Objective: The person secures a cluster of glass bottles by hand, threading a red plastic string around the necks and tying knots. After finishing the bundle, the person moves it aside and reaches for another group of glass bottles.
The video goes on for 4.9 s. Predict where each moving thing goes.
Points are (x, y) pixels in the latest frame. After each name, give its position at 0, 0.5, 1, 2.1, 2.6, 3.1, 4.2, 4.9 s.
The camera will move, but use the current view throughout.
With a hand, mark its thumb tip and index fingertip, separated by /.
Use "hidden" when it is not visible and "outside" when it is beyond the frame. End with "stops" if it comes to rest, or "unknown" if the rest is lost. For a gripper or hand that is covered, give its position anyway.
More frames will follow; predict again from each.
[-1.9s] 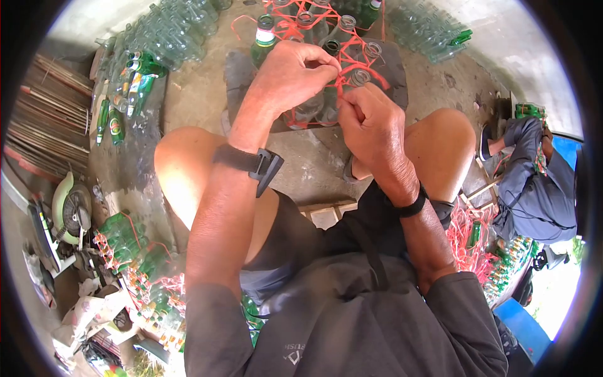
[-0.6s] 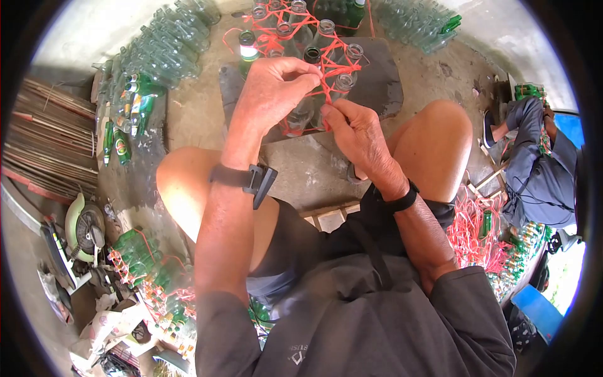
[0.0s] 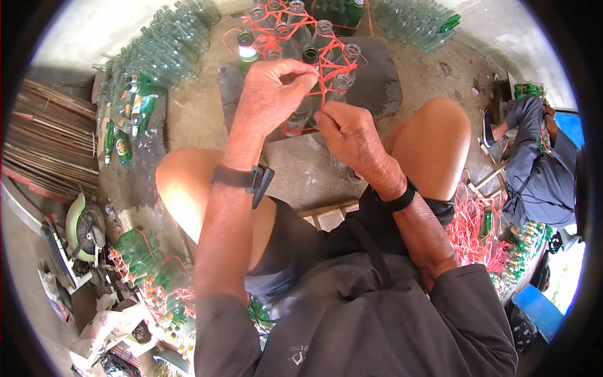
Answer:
right hand: (319, 119)/(327, 121) (319, 121)/(325, 122) (343, 103)/(352, 106) (327, 52)/(329, 52) (351, 38)/(342, 30) (367, 65)/(361, 55) (344, 58)/(340, 51) (340, 61)/(334, 57)

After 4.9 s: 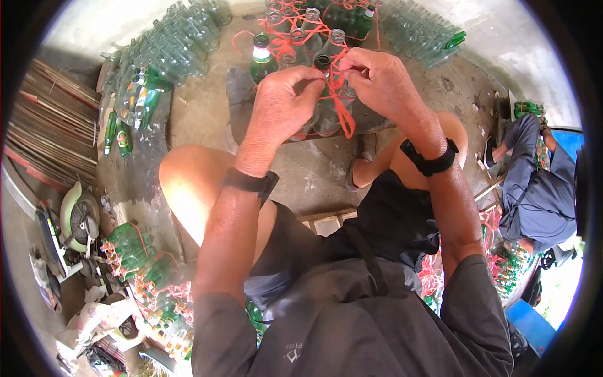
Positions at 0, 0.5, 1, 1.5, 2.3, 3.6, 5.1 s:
bundle of glass bottles: (311, 72) (311, 72) (311, 72) (311, 72) (309, 74) (309, 72) (137, 186)
red plastic string: (334, 88) (333, 88) (332, 82) (332, 82) (332, 85) (327, 89) (130, 183)
left hand: (316, 82)/(320, 77) (317, 82)/(320, 77) (304, 74)/(307, 68) (294, 55)/(299, 36) (322, 77)/(319, 51) (310, 80)/(299, 58) (123, 182)/(111, 181)
right hand: (351, 70)/(345, 66) (350, 63)/(346, 58) (399, 84)/(396, 74) (430, 132)/(433, 124) (422, 130)/(426, 124) (421, 132)/(427, 127) (409, 117)/(409, 112)

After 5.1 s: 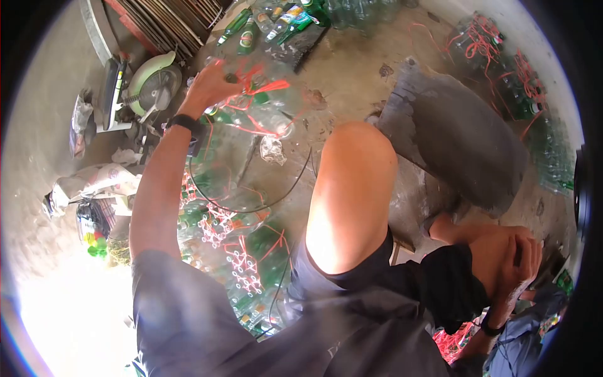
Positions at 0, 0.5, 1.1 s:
bundle of glass bottles: (253, 99) (222, 125) (221, 136)
red plastic string: (247, 91) (205, 113) (206, 126)
left hand: (242, 87)/(225, 75) (206, 116)/(190, 124) (205, 128)/(202, 141)

